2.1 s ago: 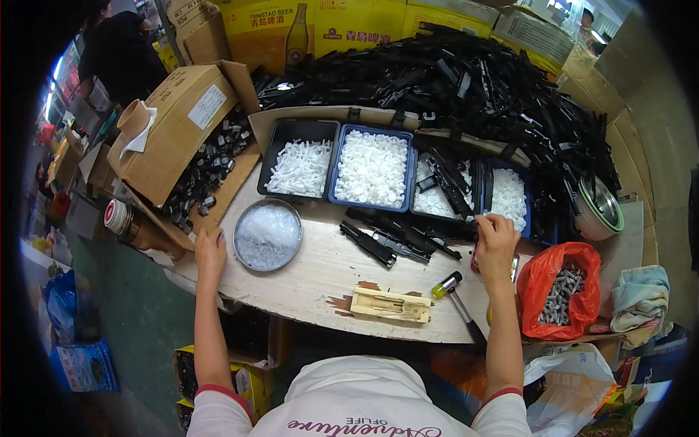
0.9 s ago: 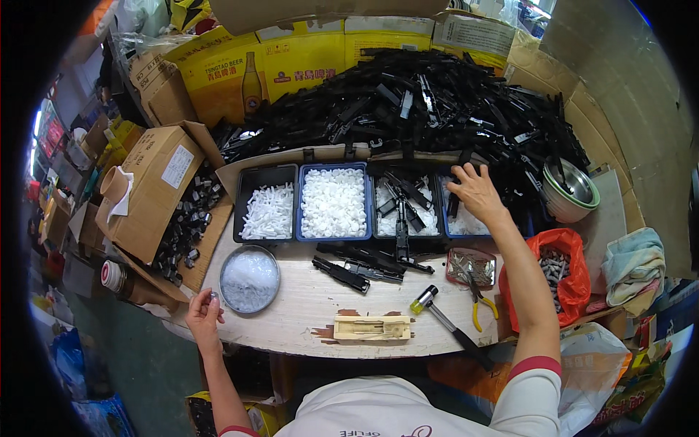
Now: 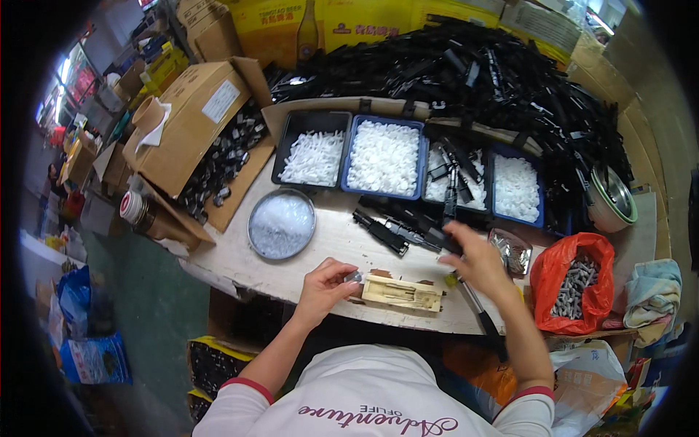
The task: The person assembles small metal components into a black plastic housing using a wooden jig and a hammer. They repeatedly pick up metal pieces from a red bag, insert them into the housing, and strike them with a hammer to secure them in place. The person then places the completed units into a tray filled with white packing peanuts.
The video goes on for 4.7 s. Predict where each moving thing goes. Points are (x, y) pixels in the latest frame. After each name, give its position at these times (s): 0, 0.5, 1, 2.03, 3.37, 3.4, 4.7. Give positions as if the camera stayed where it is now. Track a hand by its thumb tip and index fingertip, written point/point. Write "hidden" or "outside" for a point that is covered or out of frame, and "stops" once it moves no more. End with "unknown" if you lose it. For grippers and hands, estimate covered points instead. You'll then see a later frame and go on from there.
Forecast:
black plastic housing base: (443, 240) (400, 291) (392, 292) (403, 292) stops
yellow-handled pliers: (506, 290) (506, 290) (506, 290) (518, 279) (509, 293) stops
small grey and black end cap: (354, 279) (351, 282) (359, 284) (376, 288) stops
left hand: (355, 285)/(355, 270) (355, 288)/(354, 273) (379, 294)/(384, 282) (368, 199)/(365, 193) (382, 221)/(381, 216) (380, 223)/(380, 219) (390, 277)/(394, 264)
right hand: (442, 258)/(450, 232) (382, 308)/(378, 283) (400, 290)/(393, 280) (511, 282)/(520, 276) (509, 256)/(507, 253) (509, 256)/(507, 253) (403, 277)/(395, 267)

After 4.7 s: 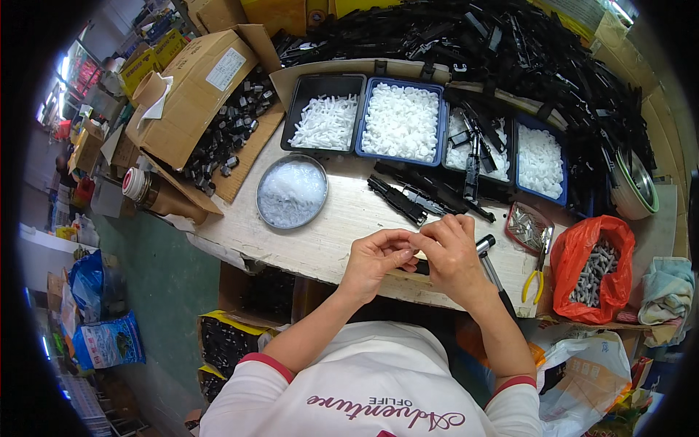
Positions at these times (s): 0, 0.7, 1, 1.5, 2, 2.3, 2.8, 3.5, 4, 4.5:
small white plastic piece: hidden hidden hidden hidden hidden hidden (451, 181) (441, 253) (432, 257) (441, 254)
left hand: (409, 250)/(413, 236) (401, 256)/(405, 240) (396, 260)/(403, 246) (431, 220)/(427, 212) (453, 159)/(452, 154) (456, 149)/(455, 143) (452, 178)/(454, 174) (433, 256)/(436, 252) (426, 262)/(430, 258) (434, 266)/(437, 263)
right hand: (423, 250)/(415, 239) (418, 258)/(421, 254) (414, 265)/(413, 260) (515, 228)/(516, 225) (522, 230)/(524, 227) (521, 229)/(523, 223) (526, 228)/(525, 222) (445, 243)/(442, 242) (441, 247)/(439, 247) (446, 250)/(447, 248)

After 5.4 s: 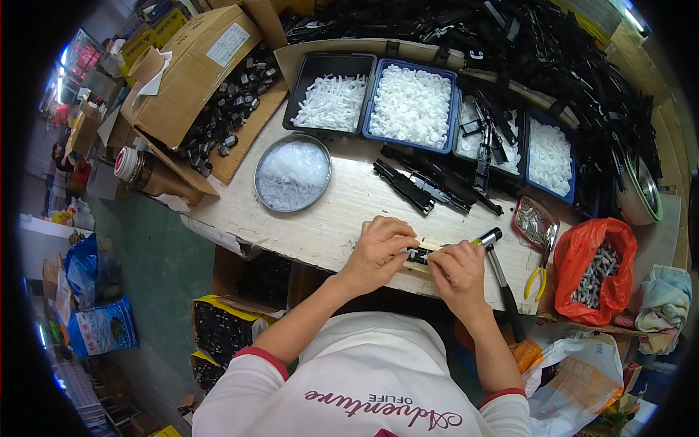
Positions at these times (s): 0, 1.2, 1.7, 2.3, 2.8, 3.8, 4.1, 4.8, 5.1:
small white plastic piece: hidden hidden hidden (545, 157) (476, 226) (441, 251) (438, 251) (425, 254) (424, 260)
left hand: (408, 258)/(417, 245) (533, 178)/(531, 170) (540, 162)/(540, 159) (542, 152)/(543, 151) (472, 230)/(477, 222) (431, 251)/(443, 248) (429, 252)/(438, 251) (419, 251)/(423, 237) (415, 265)/(416, 258)
right hand: (432, 264)/(433, 259) (525, 230)/(529, 224) (528, 227)/(531, 224) (545, 222)/(546, 221) (506, 230)/(504, 231) (454, 239)/(452, 241) (446, 244)/(444, 245) (440, 262)/(442, 258) (431, 263)/(433, 260)

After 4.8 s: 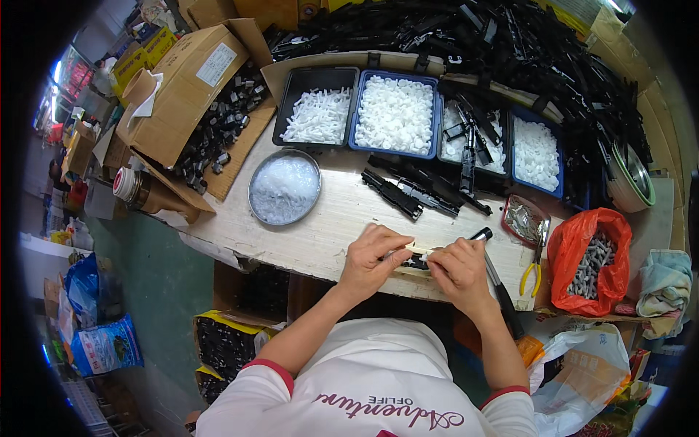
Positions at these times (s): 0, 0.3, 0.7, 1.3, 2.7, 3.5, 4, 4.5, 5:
grey plastic tube: hidden hidden hidden hidden hidden hidden (413, 249) (425, 263) (439, 269)
white plastic pin: hidden hidden hidden hidden (313, 154) (296, 202) (384, 243) (406, 260) (420, 266)
left hand: (409, 255)/(413, 242) (408, 269)/(408, 263) (412, 267)/(412, 258) (388, 210)/(386, 201) (310, 154)/(306, 149) (296, 206)/(295, 201) (382, 246)/(381, 239) (405, 268)/(409, 257) (413, 267)/(416, 250)
right hand: (432, 265)/(433, 261) (423, 266)/(425, 263) (456, 253)/(455, 249) (583, 256)/(589, 245) (608, 253)/(611, 244) (512, 254)/(510, 241) (423, 256)/(417, 244) (442, 264)/(433, 260) (454, 267)/(454, 268)

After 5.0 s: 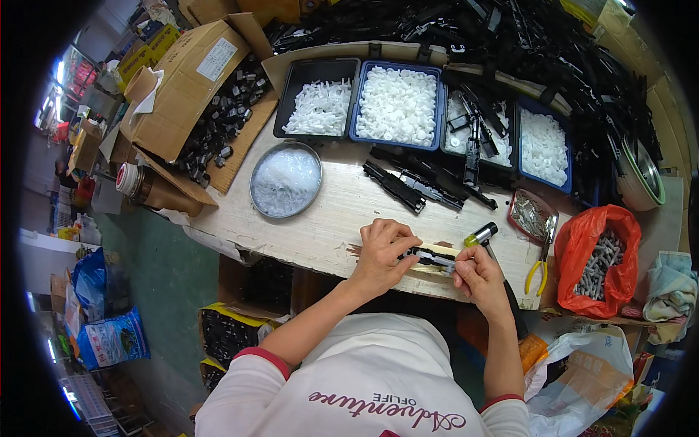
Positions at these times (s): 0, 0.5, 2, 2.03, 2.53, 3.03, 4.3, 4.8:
black plastic housing cover: (394, 187) (394, 187) (387, 178) (390, 181) (440, 206) (411, 252) (397, 251) (408, 253)
left hand: (415, 261)/(418, 244) (414, 261)/(417, 255) (416, 265)/(420, 260) (415, 264)/(419, 260) (420, 236)/(421, 220) (408, 240)/(418, 233) (384, 260)/(393, 236) (385, 260)/(398, 240)
right hand: (457, 262)/(458, 263) (452, 261)/(454, 262) (404, 200)/(411, 188) (400, 197)/(407, 184) (451, 211)/(459, 203) (446, 249)/(437, 230) (417, 262)/(411, 242) (429, 257)/(430, 237)

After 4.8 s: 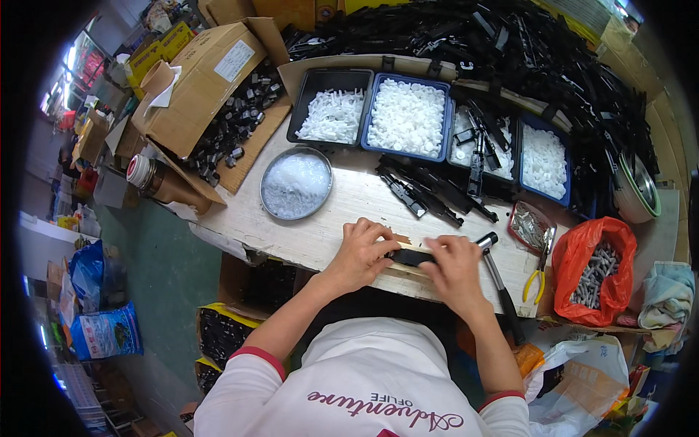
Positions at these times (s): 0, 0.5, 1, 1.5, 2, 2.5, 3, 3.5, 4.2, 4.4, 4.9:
black plastic housing base: (435, 267) (435, 267) hidden hidden hidden hidden hidden (426, 265) (390, 264) (394, 258) (390, 267)
black plastic housing cover: (414, 258) (430, 262) (427, 263) (427, 265) (406, 259) (406, 259) (406, 259) (429, 260) (395, 262) (397, 256) (389, 265)
yellow-faced hammer with black grip: (499, 284) (491, 271) (489, 297) (485, 306) (474, 283) (459, 270) (459, 299) (507, 292) (499, 285) stops
yellow-handled pliers: (540, 271) (540, 271) (540, 271) (540, 271) (540, 271) (540, 271) (540, 271) (540, 271) (534, 275) (463, 283) (430, 286)
left hand: (390, 265)/(403, 246) (388, 269)/(423, 266) (393, 267)/(426, 267) (393, 268)/(427, 264) (391, 260)/(417, 227) (384, 269)/(378, 229) (362, 266)/(372, 219) (396, 267)/(410, 234) (400, 240)/(404, 226) (403, 258)/(409, 245) (403, 270)/(404, 260)
right hand: (432, 264)/(434, 244) (487, 270)/(494, 254) (467, 284)/(471, 271) (454, 287)/(463, 283) (438, 260)/(447, 261) (417, 249)/(428, 252) (427, 274)/(435, 269) (492, 274)/(498, 258) (523, 276)/(528, 279) (459, 289)/(465, 285) (423, 297)/(434, 290)

